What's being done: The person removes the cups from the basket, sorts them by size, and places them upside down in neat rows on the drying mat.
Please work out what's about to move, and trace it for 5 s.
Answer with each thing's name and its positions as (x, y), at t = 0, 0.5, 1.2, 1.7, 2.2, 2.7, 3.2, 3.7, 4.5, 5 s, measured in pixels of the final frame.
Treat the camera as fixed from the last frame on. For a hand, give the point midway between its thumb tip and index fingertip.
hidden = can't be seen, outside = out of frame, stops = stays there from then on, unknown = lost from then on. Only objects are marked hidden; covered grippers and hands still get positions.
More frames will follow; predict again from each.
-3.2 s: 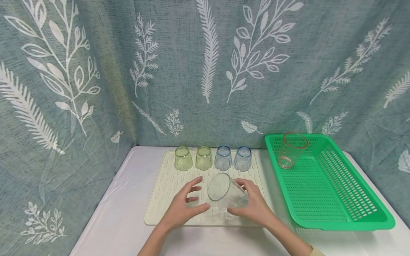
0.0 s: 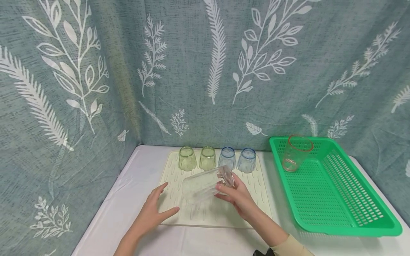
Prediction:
large clear cup: (207, 184) (196, 179) (185, 181) (181, 182) stops
right hand: (211, 175) (196, 167) (176, 170) (172, 172) (171, 173) (182, 168) (210, 154) (260, 132) (294, 140) (290, 153)

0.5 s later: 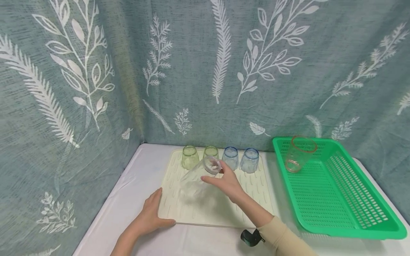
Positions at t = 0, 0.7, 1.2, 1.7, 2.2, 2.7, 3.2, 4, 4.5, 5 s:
large clear cup: (199, 178) (188, 180) (184, 181) stops
right hand: (200, 166) (180, 169) (175, 170) (175, 171) (186, 166) (213, 154) (264, 133) (298, 141) (293, 153) (288, 154)

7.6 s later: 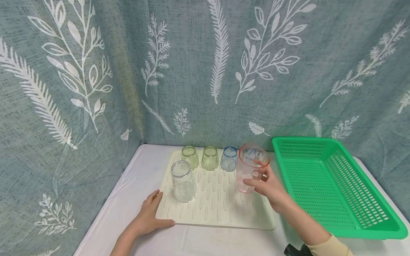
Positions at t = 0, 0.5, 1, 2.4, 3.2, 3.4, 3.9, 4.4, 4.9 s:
large pink translucent cup: (250, 169) (246, 182) (239, 191) (232, 200) (227, 191) (227, 191) (229, 185) (224, 181) (221, 182)
left hand: (162, 203) (174, 207) (199, 194) (207, 190) (197, 186) (197, 186) (182, 192) (164, 192) (162, 200)
right hand: (240, 169) (235, 179) (230, 190) (224, 195) (232, 184) (232, 183) (233, 176) (222, 170) (213, 171)

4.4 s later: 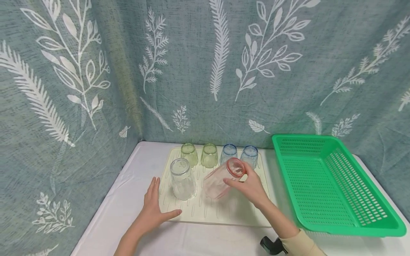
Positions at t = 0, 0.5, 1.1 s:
right hand: (221, 168) (213, 169) unknown

